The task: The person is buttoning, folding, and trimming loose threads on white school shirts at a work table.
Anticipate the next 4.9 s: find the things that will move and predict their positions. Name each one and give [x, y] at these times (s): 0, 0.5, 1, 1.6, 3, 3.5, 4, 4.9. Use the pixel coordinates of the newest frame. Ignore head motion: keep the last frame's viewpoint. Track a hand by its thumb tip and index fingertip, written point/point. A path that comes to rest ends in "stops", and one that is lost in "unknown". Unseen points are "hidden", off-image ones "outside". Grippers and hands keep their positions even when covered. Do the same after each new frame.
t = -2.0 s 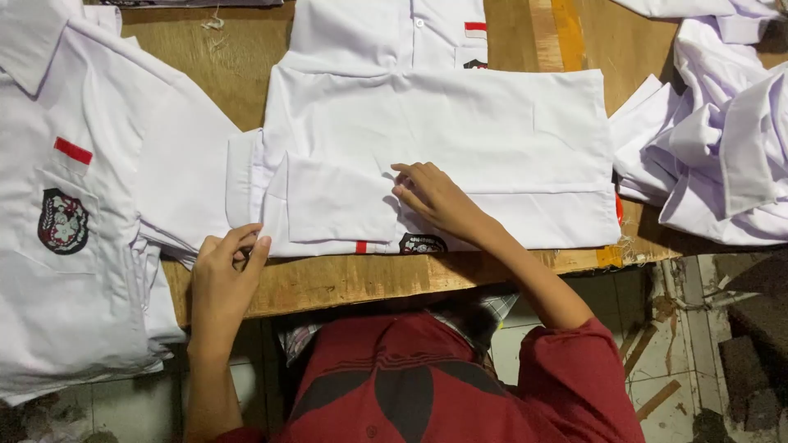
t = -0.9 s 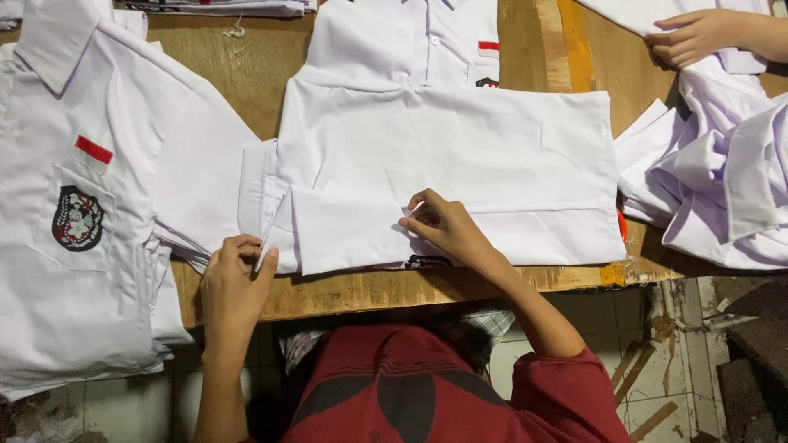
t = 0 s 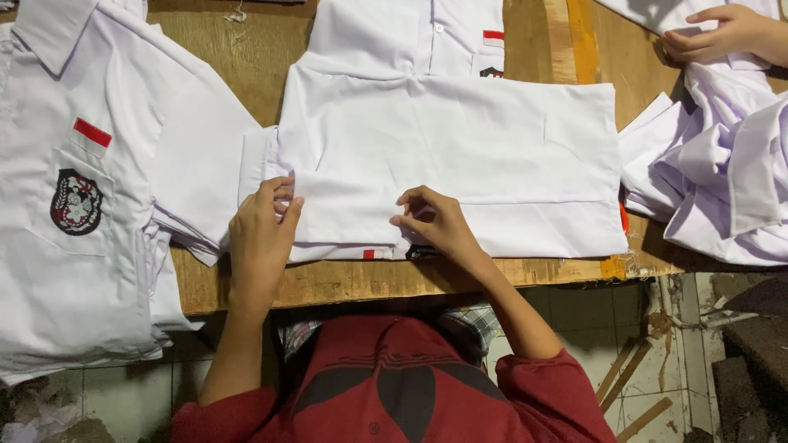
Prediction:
white short-sleeved school shirt: [435, 167] [432, 166] [438, 168] [442, 166] [447, 176] [447, 182] [445, 180] [441, 187]
left hand: [300, 200]/[289, 184] [346, 220]/[350, 183] [344, 222]/[352, 187] [391, 214]/[392, 179] [270, 240]/[233, 226] [353, 228]/[365, 218] [409, 235]/[412, 199] [393, 233]/[399, 197]
right hand: [393, 223]/[399, 205] [372, 241]/[361, 204] [480, 226]/[474, 193] [481, 221]/[479, 187] [624, 230]/[628, 236] [514, 234]/[511, 220] [482, 237]/[479, 204] [471, 232]/[471, 196]

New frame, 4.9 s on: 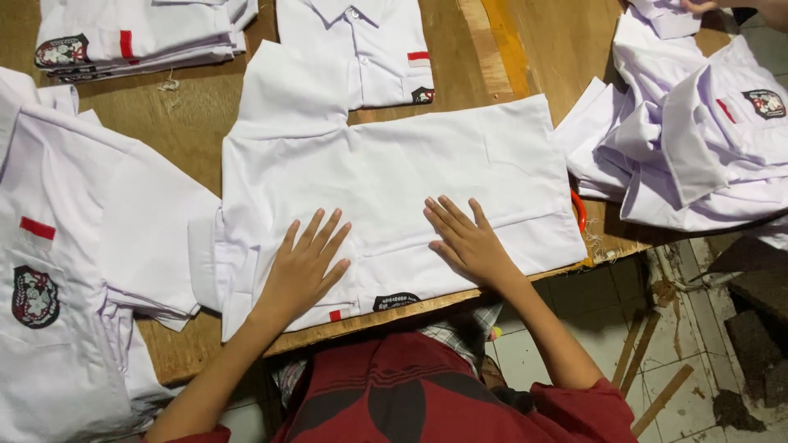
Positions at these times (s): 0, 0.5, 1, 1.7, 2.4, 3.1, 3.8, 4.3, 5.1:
white short-sleeved school shirt: [392, 207] [391, 214] [389, 217] [386, 224] [398, 240] [397, 241] [395, 231] stops
left hand: [349, 262]/[351, 225] [297, 203]/[303, 174] [259, 171]/[229, 142] [242, 171]/[228, 128] [230, 208]/[247, 208] [400, 167]/[384, 164] [391, 176]/[382, 148] [359, 194]/[359, 190] [386, 196]/[406, 175]
right hand: [428, 246]/[422, 210] [450, 186]/[439, 168] [448, 160]/[445, 126] [484, 141]/[479, 128] [529, 174]/[523, 168] [558, 173]/[544, 152] [565, 151]/[561, 153] [548, 152]/[571, 143] [428, 182]/[425, 155]

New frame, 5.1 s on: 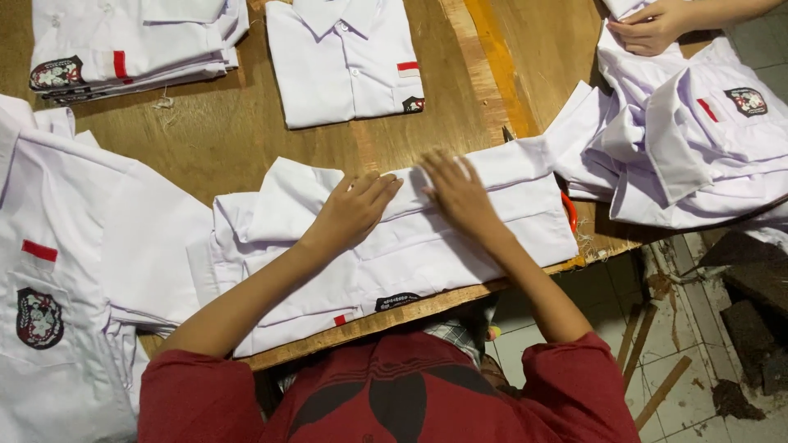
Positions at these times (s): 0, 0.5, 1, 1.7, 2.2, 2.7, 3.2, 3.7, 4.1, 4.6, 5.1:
white short-sleeved school shirt: [389, 241] [391, 240] [387, 243] [390, 242] [382, 243] [388, 244] [387, 223] stops
left hand: [381, 206]/[398, 185] [380, 213]/[399, 192] [378, 213]/[397, 192] [257, 207]/[245, 195] [238, 278]/[265, 252] [267, 194]/[250, 185] [283, 193]/[258, 180] [342, 212]/[346, 178] [340, 211]/[337, 174] [280, 207]/[262, 169] [297, 210]/[307, 186]
right hand: [420, 190]/[417, 163] [477, 183]/[482, 155] [494, 172]/[509, 146] [358, 201]/[359, 180] [375, 268]/[350, 269] [375, 180]/[380, 175] [378, 157]/[399, 152] [384, 203]/[374, 174] [480, 175]/[486, 148] [492, 168]/[493, 145] [381, 252]/[336, 243]

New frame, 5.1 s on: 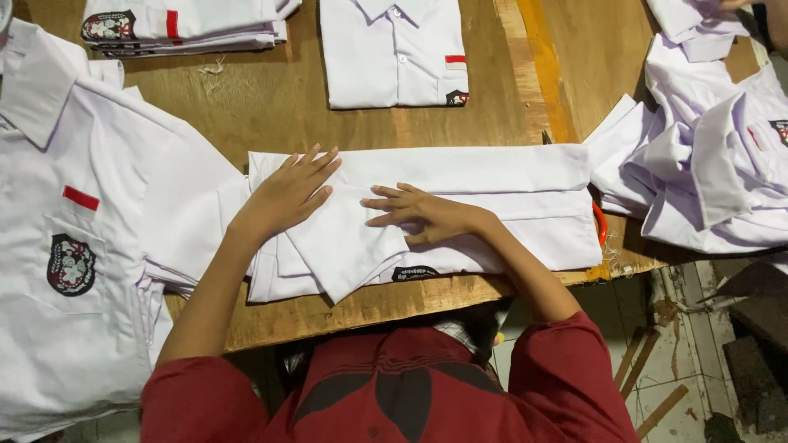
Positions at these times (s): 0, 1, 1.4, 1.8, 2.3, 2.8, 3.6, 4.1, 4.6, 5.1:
left hand: [332, 189]/[343, 165] [309, 206]/[324, 194] [317, 185]/[308, 173] [304, 194]/[287, 171] [294, 184]/[283, 166] [345, 197]/[347, 165] [350, 204]/[349, 168] [382, 188]/[379, 151] [377, 187]/[377, 154] [374, 190]/[379, 158]
right hand: [410, 240]/[367, 226] [380, 184]/[380, 173] [389, 185]/[393, 157] [387, 192]/[387, 176] [385, 191]/[382, 184] [373, 202]/[361, 178] [475, 190]/[476, 161] [472, 185]/[475, 152] [514, 176]/[522, 152] [461, 185]/[463, 155]

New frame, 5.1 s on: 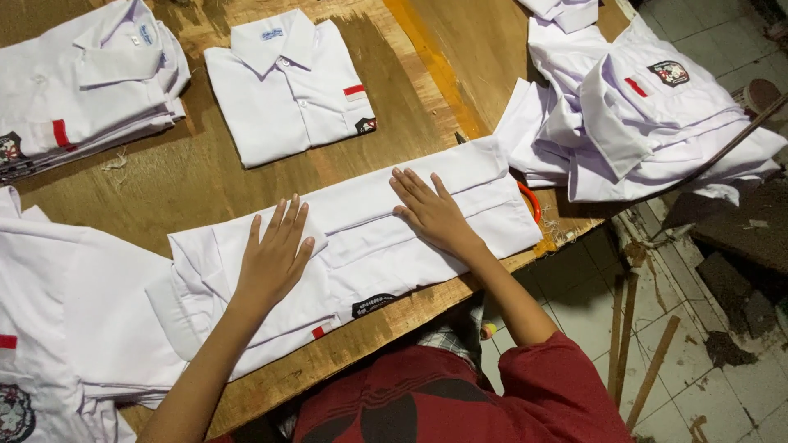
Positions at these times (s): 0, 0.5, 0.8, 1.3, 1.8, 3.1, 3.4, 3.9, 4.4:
white short-sleeved school shirt: [348, 244] [347, 248] [343, 251] [341, 253] [339, 256] [351, 252] stops
left hand: [311, 240]/[308, 207] [312, 242]/[307, 209] [312, 243]/[306, 210] [278, 270]/[270, 238] [190, 221]/[186, 232] [314, 245]/[312, 212] stops
right hand: [394, 209]/[389, 180] [450, 183]/[450, 157] [458, 171]/[455, 147] [318, 271]/[295, 245] [321, 270]/[297, 247] [411, 202]/[409, 173] stops

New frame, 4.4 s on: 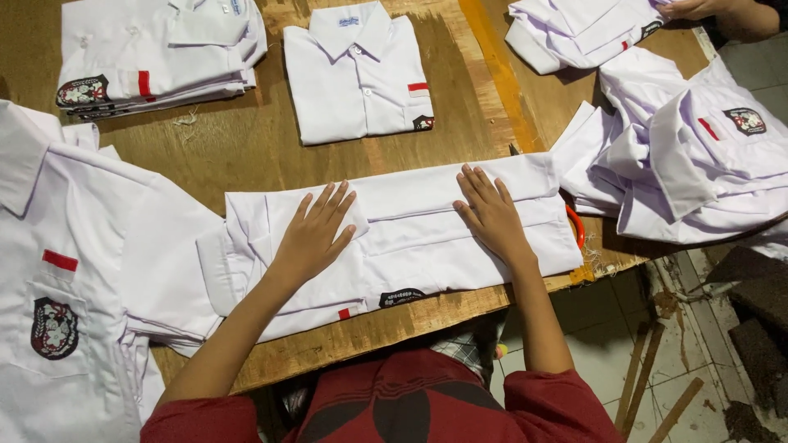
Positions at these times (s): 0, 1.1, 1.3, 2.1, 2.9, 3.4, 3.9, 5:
white short-sleeved school shirt: [392, 240] [392, 240] [392, 240] [393, 230] [400, 235] [388, 232] [385, 229] [374, 233]
left hand: [353, 227]/[356, 195] [354, 226]/[356, 196] [371, 215]/[371, 195] [494, 175]/[510, 152] [483, 168]/[491, 169] [454, 152]/[480, 169] [462, 174]/[479, 176] [494, 198]/[508, 174]
right hand: [453, 204]/[456, 176] [455, 204]/[455, 176] [480, 199]/[473, 186] [531, 263]/[570, 267] [518, 256]/[527, 243] [482, 278]/[482, 250] [475, 280]/[466, 256] [457, 253]/[471, 220]

